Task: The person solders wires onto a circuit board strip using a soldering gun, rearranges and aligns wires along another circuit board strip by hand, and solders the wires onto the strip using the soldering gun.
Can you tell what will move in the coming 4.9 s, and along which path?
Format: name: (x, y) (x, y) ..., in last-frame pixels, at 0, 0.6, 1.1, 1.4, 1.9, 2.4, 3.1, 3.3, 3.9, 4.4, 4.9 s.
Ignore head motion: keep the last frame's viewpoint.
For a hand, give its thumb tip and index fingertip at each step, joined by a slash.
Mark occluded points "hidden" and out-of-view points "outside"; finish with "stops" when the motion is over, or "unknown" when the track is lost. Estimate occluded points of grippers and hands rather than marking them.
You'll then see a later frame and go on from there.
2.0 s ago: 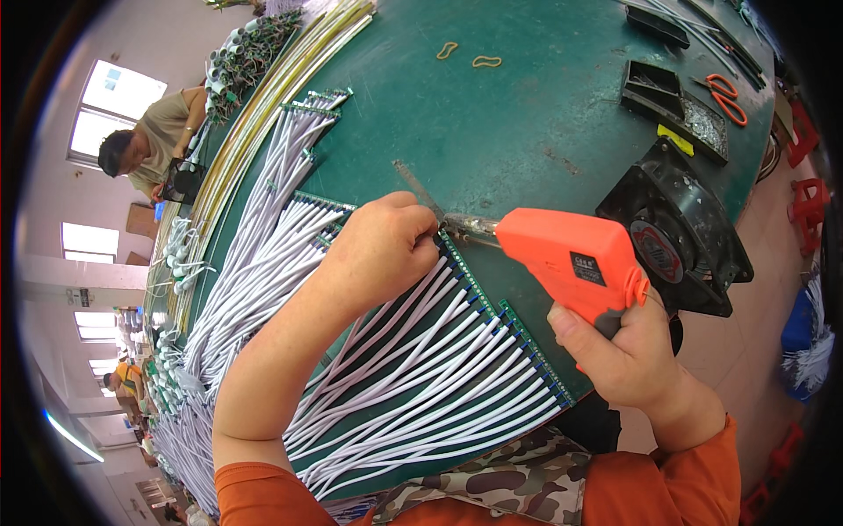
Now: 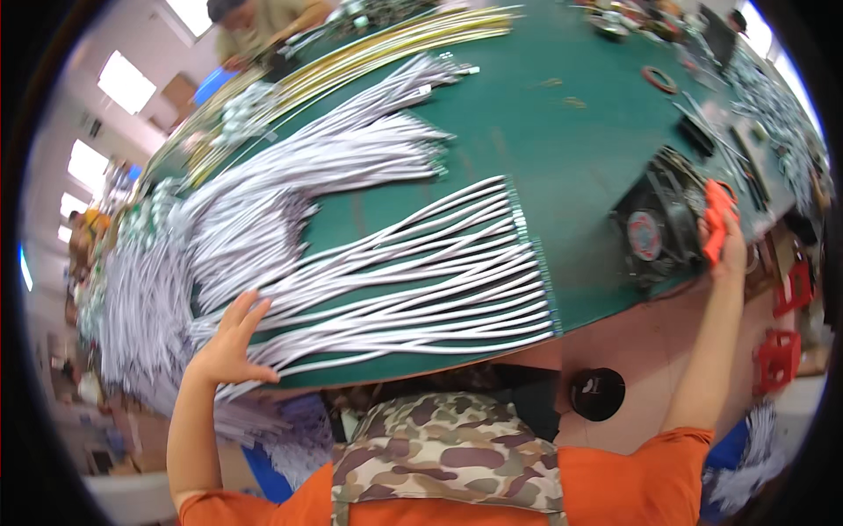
circuit board strip with attached white wires: (402, 287) (345, 313) (309, 322) (314, 323) (365, 301) (339, 286) (356, 195) (364, 193) (389, 206) (382, 194) (374, 205)
left hand: (276, 378)/(267, 303) (265, 391)/(236, 312) (249, 395)/(235, 318) (240, 382)/(239, 318) (226, 364)/(233, 318) (178, 333)/(180, 314) (209, 114)/(209, 111) (245, 74)/(249, 70) (312, 15)/(319, 3) (368, 260)/(398, 221) (361, 334)/(384, 302)
right hand: (718, 200)/(708, 194) (741, 188)/(755, 185) (376, 301)/(368, 248) (376, 293)/(374, 239) (350, 293)/(360, 242) (368, 251)/(385, 208) (461, 187)/(469, 168) (467, 193)/(476, 173) (464, 274)/(476, 254) (464, 274)/(474, 231) (443, 288)/(447, 242)

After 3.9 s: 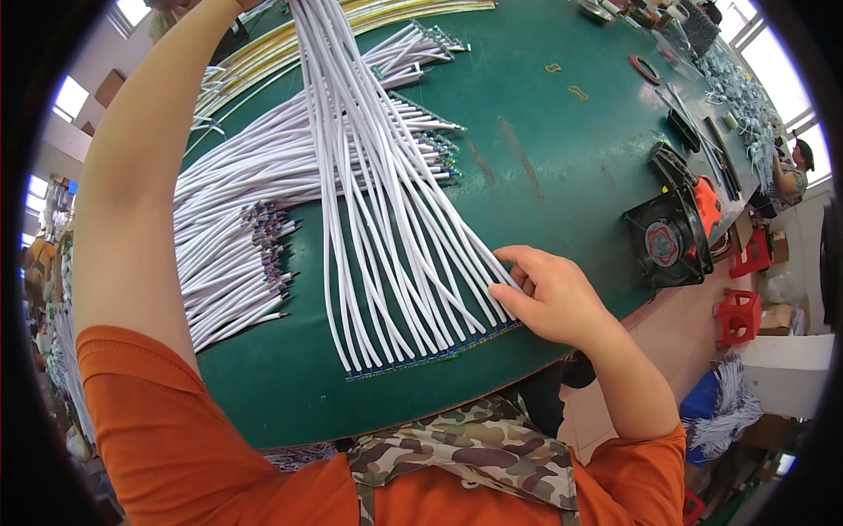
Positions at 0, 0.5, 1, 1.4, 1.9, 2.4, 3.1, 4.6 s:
orange soldering gun: (706, 201) (706, 201) (706, 201) (706, 201) (706, 201) (706, 201) (719, 201) (653, 412)
circuit board strip with attached white wires: (389, 210) (393, 201) (384, 213) (388, 199) (398, 192) (390, 181) (376, 186) (382, 222)
left hand: outside (387, 287)/(433, 243) (376, 364)/(401, 327) (440, 351)/(453, 296) (416, 332)/(432, 288) (456, 323)/(463, 280) (452, 331)/(467, 298) (267, 327)/(253, 303)
right hand: (496, 291)/(499, 265) (498, 292)/(508, 245) (469, 305)/(478, 258) (507, 317)/(519, 276) (491, 317)/(509, 277) (744, 239)/(743, 238) (712, 211)/(709, 206) (635, 369)/(651, 320)

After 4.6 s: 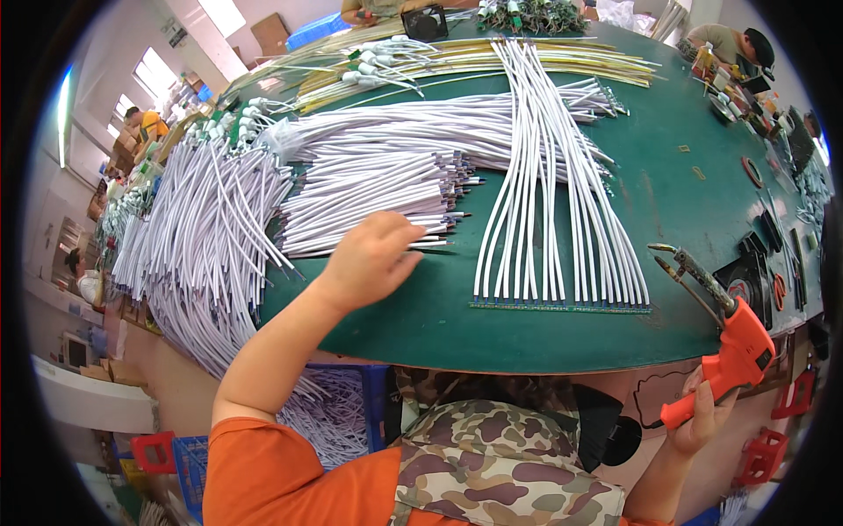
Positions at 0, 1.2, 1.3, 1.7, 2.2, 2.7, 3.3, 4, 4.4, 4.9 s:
orange soldering gun: (738, 342) (620, 363) (614, 365) (587, 382) (564, 385) (560, 386) (556, 388) (567, 385) (560, 386) (556, 390)
short white wire: (369, 247) (447, 313) (447, 313) (374, 294) stops
left hand: (414, 248)/(417, 220) (446, 319)/(469, 298) (445, 319)/(467, 299) (447, 319)/(465, 310) stops
right hand: (702, 389)/(720, 353) (618, 406)/(614, 365) (611, 409)/(604, 368) (572, 417)/(570, 401) (554, 410)/(557, 397) (554, 410)/(558, 399) (557, 407)/(562, 386) (559, 408)/(563, 400) stops

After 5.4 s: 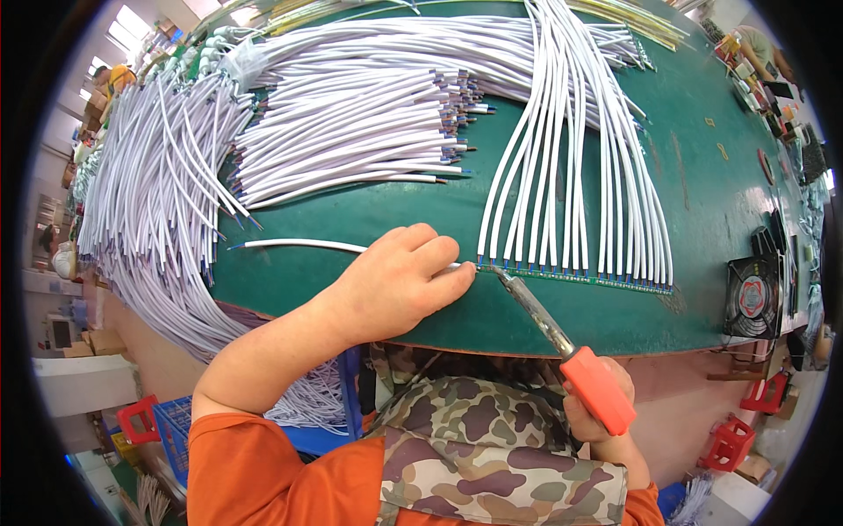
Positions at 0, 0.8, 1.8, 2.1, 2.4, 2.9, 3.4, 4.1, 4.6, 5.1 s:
orange soldering gun: (587, 375) (606, 380) (605, 369) (593, 370) (585, 373) (582, 377) (580, 379) (600, 379) (605, 378) (614, 378)
short white wire: hidden (349, 182) (359, 252) (361, 246) (362, 245) (365, 244) (365, 245) (364, 245) (373, 244) (373, 244)
left hand: (442, 286)/(467, 271) (442, 176)/(450, 167) (459, 284)/(478, 270) (455, 281)/(477, 273) (454, 283)/(479, 273) (458, 286)/(477, 275) (459, 287)/(479, 275) (459, 289)/(479, 274) (429, 215)/(444, 192) (462, 144)/(478, 124)
right hand: (564, 392)/(570, 385) (581, 396)/(586, 383) (574, 400)/(584, 369) (571, 388)/(576, 377) (572, 389)/(575, 380) (570, 387)/(576, 381) (564, 384)/(593, 360) (577, 392)/(583, 384) (580, 394)/(587, 386) (590, 393)/(596, 388)

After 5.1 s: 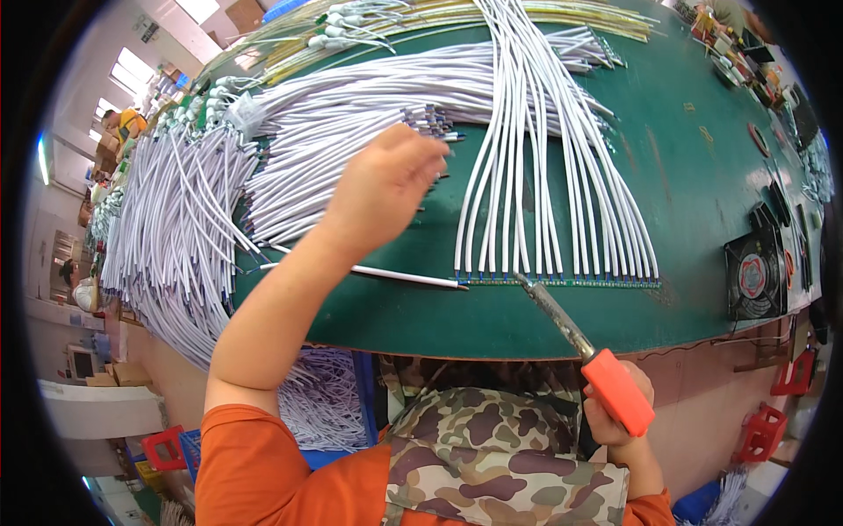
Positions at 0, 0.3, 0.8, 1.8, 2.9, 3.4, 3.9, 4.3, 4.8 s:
orange soldering gun: (609, 377) (612, 379) (603, 374) (590, 373) (584, 379) (580, 379) (605, 378) stops
short white wire: (356, 191) (319, 278) (342, 282) (355, 281) hidden (360, 281) (359, 279) (360, 279) (373, 279)
left hand: (431, 171)/(442, 151) (448, 275)/(487, 264) (450, 293)/(466, 281) (457, 295)/(473, 286) unknown
right hand: (585, 394)/(591, 389) (588, 395)/(592, 386) (579, 395)/(584, 385) (572, 389)/(576, 381) (575, 385)/(580, 381) (570, 390)/(590, 358) (581, 390)/(586, 385) stops

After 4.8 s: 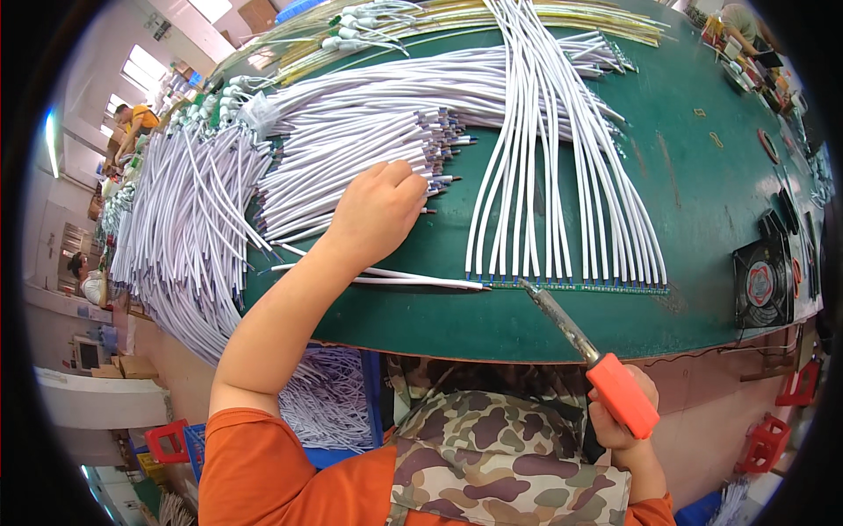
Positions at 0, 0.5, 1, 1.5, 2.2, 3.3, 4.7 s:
short white wire: hidden (362, 201) (381, 273) stops
left hand: (420, 201)/(419, 191) (408, 191)/(411, 183) (460, 262)/(475, 245) (466, 273)/(484, 252) (473, 299)/(493, 289) (472, 297)/(491, 288) (474, 302)/(486, 287)
right hand: (590, 399)/(596, 391) (594, 400)/(601, 394) (600, 394)/(619, 365) (596, 394)/(603, 388) (592, 393)/(597, 384) stops

